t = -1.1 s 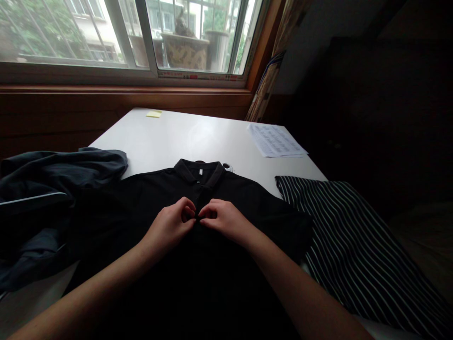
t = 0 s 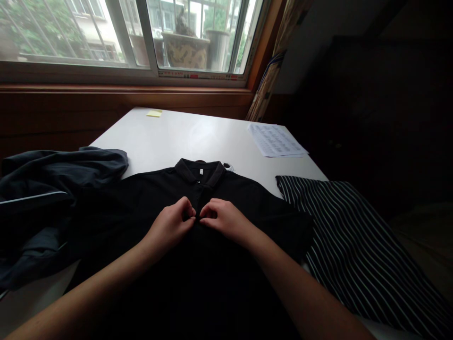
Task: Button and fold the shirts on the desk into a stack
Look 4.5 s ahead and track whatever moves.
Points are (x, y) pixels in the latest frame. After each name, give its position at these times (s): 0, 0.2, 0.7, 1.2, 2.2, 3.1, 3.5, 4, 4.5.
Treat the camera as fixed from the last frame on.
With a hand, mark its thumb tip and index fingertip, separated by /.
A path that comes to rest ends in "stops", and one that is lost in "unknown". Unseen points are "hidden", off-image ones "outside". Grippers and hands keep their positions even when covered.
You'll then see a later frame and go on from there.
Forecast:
left hand: (193, 218)/(193, 216) (192, 219)/(193, 216) (196, 216)/(195, 216) (194, 216)/(195, 216) (193, 219)/(195, 223) (186, 221)/(194, 222) stops
right hand: (202, 222)/(201, 218) (202, 221)/(201, 218) (203, 221)/(201, 218) (203, 222)/(202, 220) (200, 219)/(198, 219) (201, 222)/(199, 221) (202, 222)/(199, 221) (209, 213)/(204, 211) (209, 210)/(205, 209)

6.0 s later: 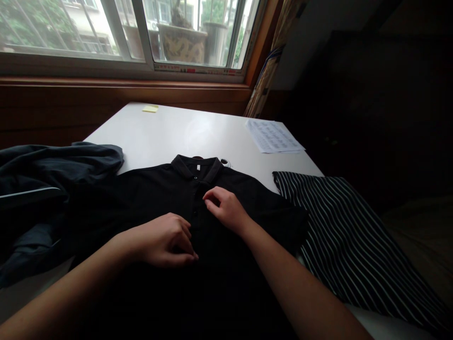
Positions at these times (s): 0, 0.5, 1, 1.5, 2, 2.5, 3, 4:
left hand: (193, 260)/(192, 266) (193, 251)/(182, 259) (193, 254)/(187, 260) (192, 258)/(168, 259) (192, 253)/(183, 261) (192, 256)/(174, 260) (195, 233)/(186, 243) (186, 212)/(204, 205)

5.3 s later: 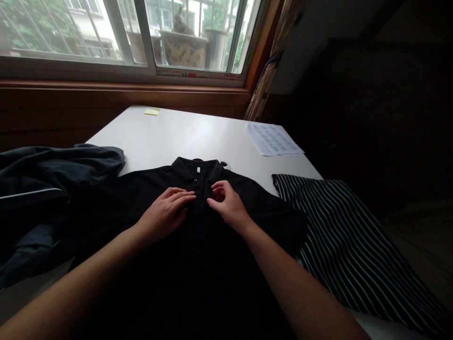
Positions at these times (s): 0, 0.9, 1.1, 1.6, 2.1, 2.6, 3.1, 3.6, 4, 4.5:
left hand: (185, 209)/(198, 197) (188, 200)/(195, 196) (192, 200)/(197, 195) (195, 196)/(196, 196) (197, 196)/(199, 196) (198, 200)/(200, 194) (198, 201)/(199, 196) (197, 202)/(199, 198) stops

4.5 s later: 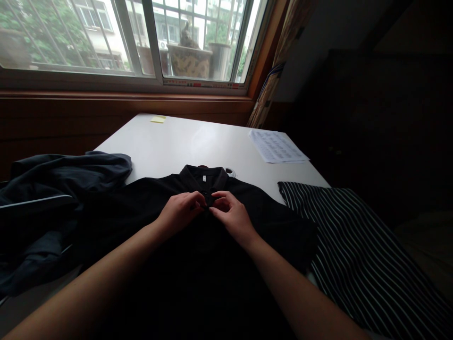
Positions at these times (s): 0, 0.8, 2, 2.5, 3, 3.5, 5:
right hand: (212, 209)/(212, 196) (204, 211)/(207, 208) (212, 207)/(213, 205) (210, 206)/(209, 206) stops

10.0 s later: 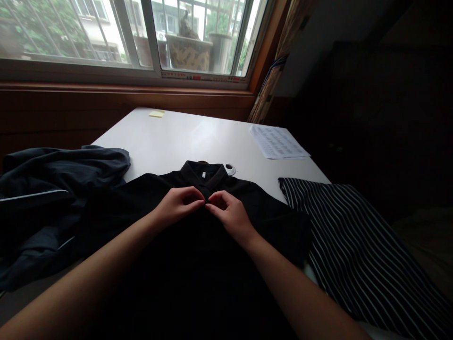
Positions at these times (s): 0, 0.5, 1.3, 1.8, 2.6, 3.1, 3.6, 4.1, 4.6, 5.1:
left hand: (204, 204)/(204, 202) (202, 202)/(201, 198) (202, 202)/(198, 199) (202, 204)/(200, 201) (205, 203)/(200, 200) (203, 204)/(199, 199) (203, 201)/(196, 197) (196, 196)/(197, 185) (198, 194)/(199, 186) (206, 212)/(215, 212)
right hand: (207, 206)/(209, 201) (207, 206)/(208, 202) (209, 205)/(208, 205) (209, 205)/(210, 206) (210, 205)/(208, 206) (210, 206)/(208, 207) (210, 203)/(211, 202) (217, 202)/(211, 196) (217, 203)/(214, 199) (232, 192)/(230, 172)

